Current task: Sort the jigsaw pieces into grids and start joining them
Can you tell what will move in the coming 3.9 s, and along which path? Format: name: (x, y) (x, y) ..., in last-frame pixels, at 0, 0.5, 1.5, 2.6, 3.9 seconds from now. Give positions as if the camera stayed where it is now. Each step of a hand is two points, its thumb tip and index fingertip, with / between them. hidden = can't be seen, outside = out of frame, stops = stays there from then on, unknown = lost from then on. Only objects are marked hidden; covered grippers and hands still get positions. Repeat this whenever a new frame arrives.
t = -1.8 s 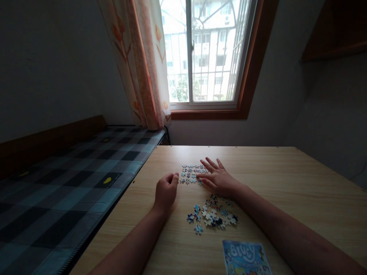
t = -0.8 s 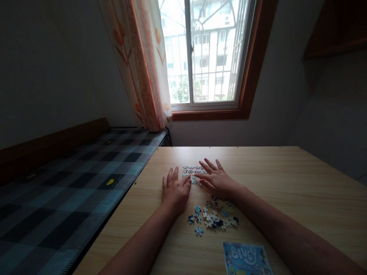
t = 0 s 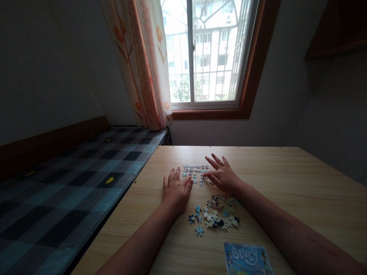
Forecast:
left hand: (191, 180)/(191, 177) (187, 179)/(189, 174) (200, 194)/(203, 186) (199, 189)/(201, 183) (184, 178)/(179, 192)
right hand: (207, 175)/(204, 177) (210, 172)/(206, 174) (215, 181)/(211, 182) (211, 175)/(208, 176) (230, 160)/(234, 169)

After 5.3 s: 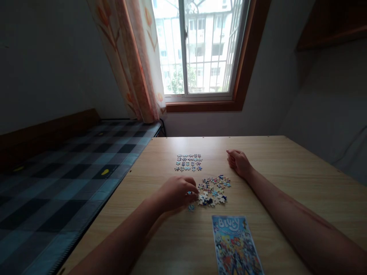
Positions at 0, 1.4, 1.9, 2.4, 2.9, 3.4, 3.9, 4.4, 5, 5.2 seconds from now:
light blue jigsaw piece: hidden (195, 198) (187, 172) (172, 177) (174, 175) stops
left hand: (197, 197)/(198, 197) (197, 205)/(200, 203) (185, 174)/(186, 176) (170, 175)/(171, 175) (174, 176)/(173, 177) (173, 173)/(174, 175) (175, 174)/(176, 175) (177, 173)/(178, 173) (182, 172)/(174, 182) (178, 168)/(172, 178)
right hand: (227, 151)/(236, 159) (233, 146)/(233, 153) (232, 147)/(233, 152) (231, 148)/(232, 153) (231, 148)/(231, 153) (230, 148)/(230, 153) (230, 148)/(230, 153) (223, 153)/(224, 159) (208, 203)/(202, 202) (208, 203)/(202, 201)

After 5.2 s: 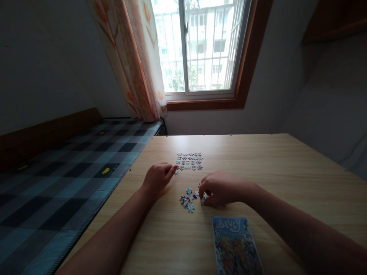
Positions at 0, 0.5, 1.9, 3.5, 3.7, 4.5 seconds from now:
dark multicolored jigsaw piece: (202, 200) (196, 175) (183, 178) (181, 173) stops
left hand: (177, 167)/(172, 177) (186, 173)/(187, 173) (174, 169)/(175, 169) (174, 172)/(176, 173) (171, 168)/(173, 169) (170, 165)/(170, 167)
right hand: (208, 203)/(202, 201) (197, 178)/(199, 177) (188, 182)/(184, 181) (189, 170)/(186, 171) (198, 170)/(198, 174) (210, 190)/(207, 190)

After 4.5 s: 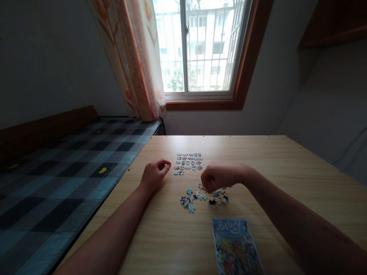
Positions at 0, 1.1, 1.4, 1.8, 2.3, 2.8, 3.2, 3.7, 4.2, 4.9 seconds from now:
pale pinkish jigsaw piece: (205, 188) (188, 174) stops
dark navy jigsaw piece: (212, 202) (212, 202) (212, 202) (212, 202) (212, 202) (210, 199) (197, 181) (194, 178) (195, 176) (194, 174)
right hand: (210, 190)/(208, 190) (191, 174)/(191, 177) (190, 173)/(188, 175) (192, 170)/(190, 172) (220, 205)/(212, 201) (221, 202)/(215, 203) (200, 184)/(200, 184) (199, 172)/(199, 175) (197, 176)/(196, 176) (197, 174)/(196, 174)

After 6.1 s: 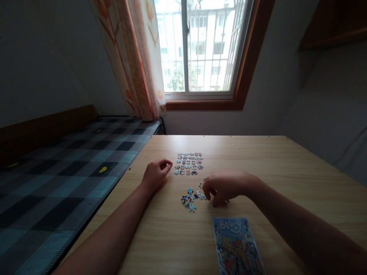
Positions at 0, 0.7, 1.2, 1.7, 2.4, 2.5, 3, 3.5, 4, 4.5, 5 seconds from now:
blue and cream jigsaw piece: hidden (213, 198) (205, 169) (204, 172) (201, 173) stops
left hand: (172, 165)/(172, 166) (172, 165)/(172, 166) (172, 165)/(172, 166) (172, 165)/(172, 167) (172, 165)/(172, 166) (172, 165)/(172, 166) (180, 171)/(180, 172) (187, 175)/(178, 183) (185, 194)/(169, 195) stops
right hand: (219, 206)/(211, 203) (216, 205)/(214, 201) (208, 168)/(206, 169) (208, 171)/(204, 172) (203, 173)/(201, 174) (203, 173)/(201, 174) (226, 184)/(220, 184) (227, 177)/(224, 178) (228, 187)/(224, 187) (225, 200)/(221, 195) (232, 193)/(232, 195)

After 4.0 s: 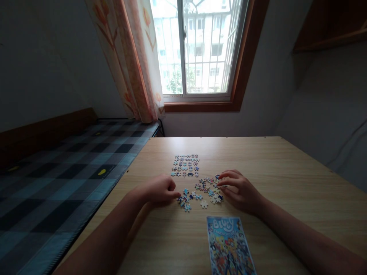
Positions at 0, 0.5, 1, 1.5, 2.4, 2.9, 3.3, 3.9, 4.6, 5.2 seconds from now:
teal jigsaw piece: hidden hidden hidden hidden hidden hidden hidden (210, 193) (173, 174) (171, 182)
left hand: (181, 195)/(166, 197) (182, 199)/(167, 200) (181, 197)/(166, 198) (183, 194)/(168, 197) (204, 208)/(204, 212) (203, 207)/(203, 209) (202, 199)/(201, 202) (210, 198)/(210, 194) (173, 173)/(169, 181) (171, 180)/(161, 188)
right hand: (222, 188)/(218, 188) (220, 200)/(216, 196) (226, 194)/(226, 196) (230, 186)/(225, 187) (219, 198)/(218, 197) (232, 184)/(232, 187) (222, 200)/(218, 197) (222, 192)/(220, 194) (234, 174)/(229, 174) (234, 172)/(230, 172)

